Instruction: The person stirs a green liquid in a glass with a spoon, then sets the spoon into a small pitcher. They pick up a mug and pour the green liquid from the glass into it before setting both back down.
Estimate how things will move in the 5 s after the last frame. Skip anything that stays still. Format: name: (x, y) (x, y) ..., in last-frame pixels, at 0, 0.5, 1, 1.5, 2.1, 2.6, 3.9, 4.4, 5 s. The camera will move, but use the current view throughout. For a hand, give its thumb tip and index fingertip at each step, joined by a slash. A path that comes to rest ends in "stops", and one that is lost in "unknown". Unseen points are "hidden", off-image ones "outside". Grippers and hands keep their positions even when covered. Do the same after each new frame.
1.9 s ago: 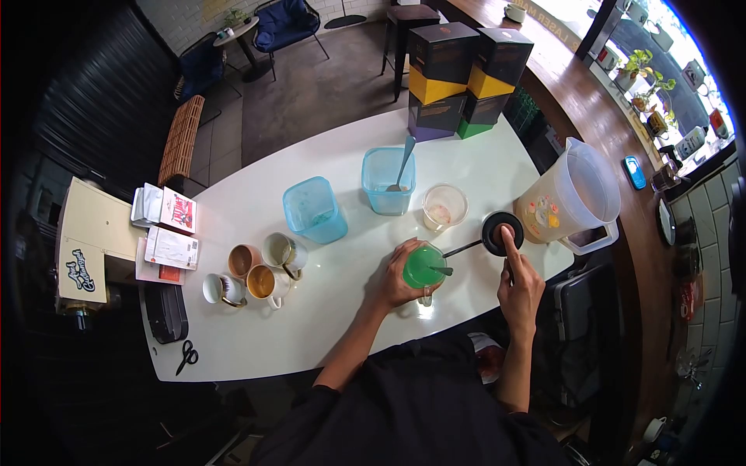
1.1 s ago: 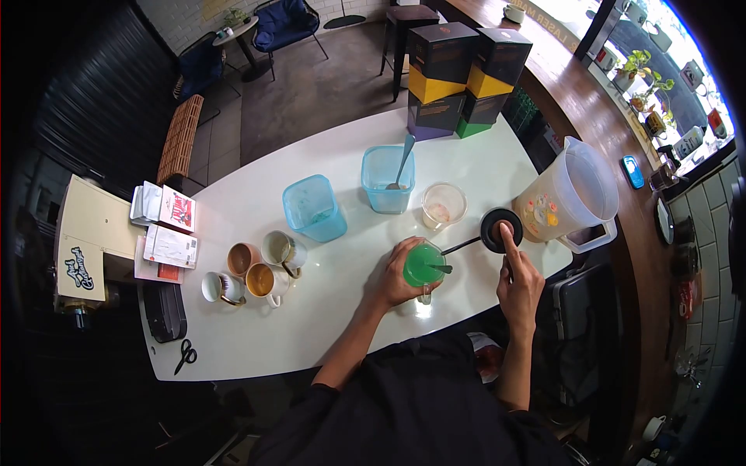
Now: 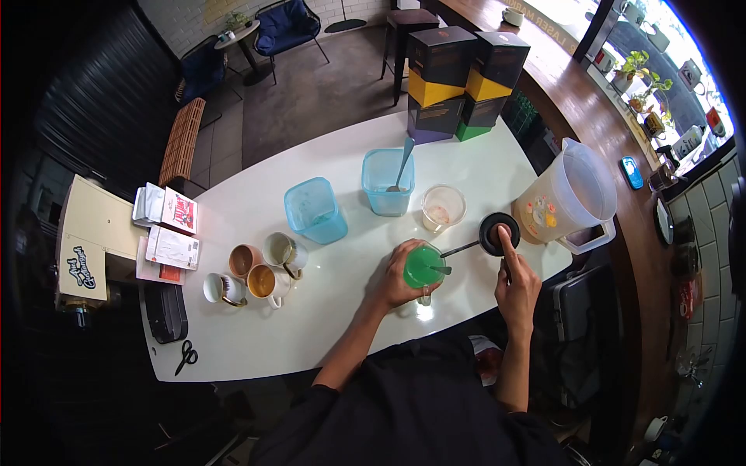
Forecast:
small metal spoon: (439, 269) (439, 269) (439, 269) (439, 269) (439, 269) (439, 269) (432, 258) (435, 269) (426, 255)
right hand: (510, 267)/(504, 225) (508, 265)/(506, 225) (505, 267)/(501, 226) (497, 265)/(506, 223) (505, 270)/(517, 228) (498, 268)/(510, 227) (438, 258)/(442, 260) (436, 268)/(440, 267) (432, 258)/(433, 252)

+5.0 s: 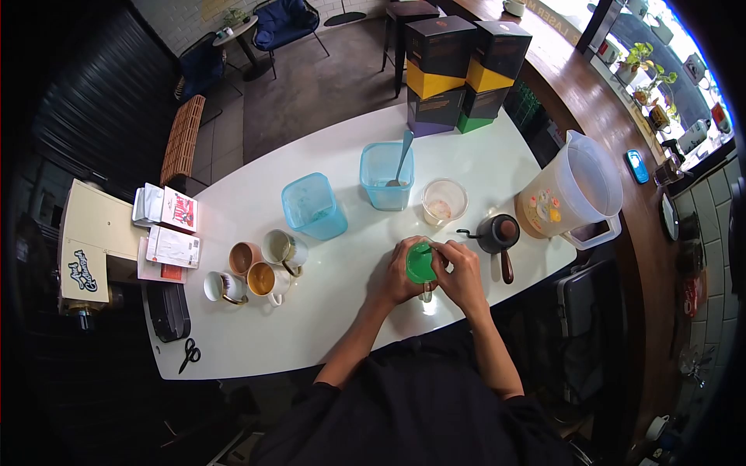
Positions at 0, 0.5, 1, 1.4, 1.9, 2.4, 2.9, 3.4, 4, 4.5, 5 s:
small metal spoon: (427, 250) (437, 261) (426, 248) (437, 264) (426, 249) (430, 267) (428, 251) (421, 262) (425, 263) (434, 252) (426, 248)

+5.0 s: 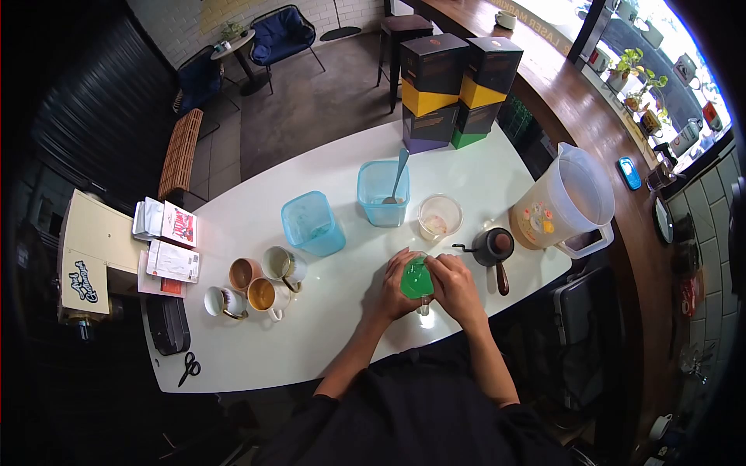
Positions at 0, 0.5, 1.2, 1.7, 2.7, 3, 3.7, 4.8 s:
small metal spoon: (423, 263) (417, 276) (416, 274) (427, 278) (423, 264) (438, 273) (435, 268) (422, 272)
right hand: (428, 269)/(426, 258) (421, 279)/(418, 269) (421, 279)/(416, 269) (436, 280)/(431, 275) (430, 271)/(426, 261) (443, 273)/(440, 265) (444, 270)/(441, 264) (427, 274)/(424, 266)

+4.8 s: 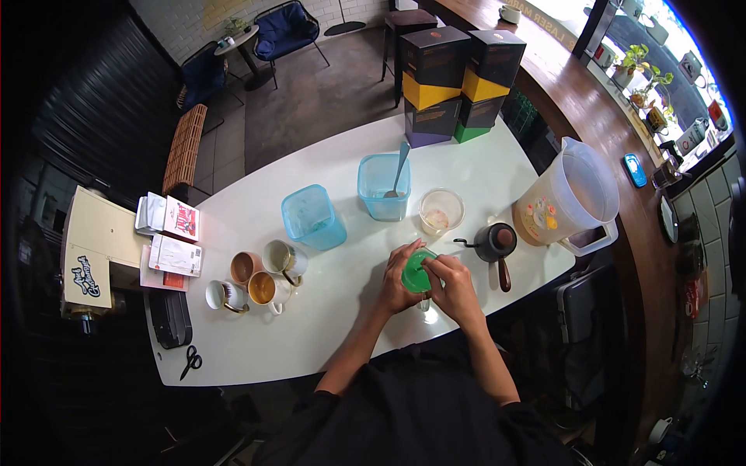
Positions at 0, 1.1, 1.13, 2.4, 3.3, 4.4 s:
left hand: (438, 287)/(417, 236) (441, 295)/(421, 239) (441, 295)/(421, 239) (440, 298)/(420, 239) (429, 313)/(419, 244) (431, 302)/(418, 243)
right hand: (427, 269)/(424, 261) (442, 267)/(439, 256) (442, 267)/(439, 257) (439, 264)/(437, 256) (437, 264)/(434, 257) (427, 266)/(424, 256)

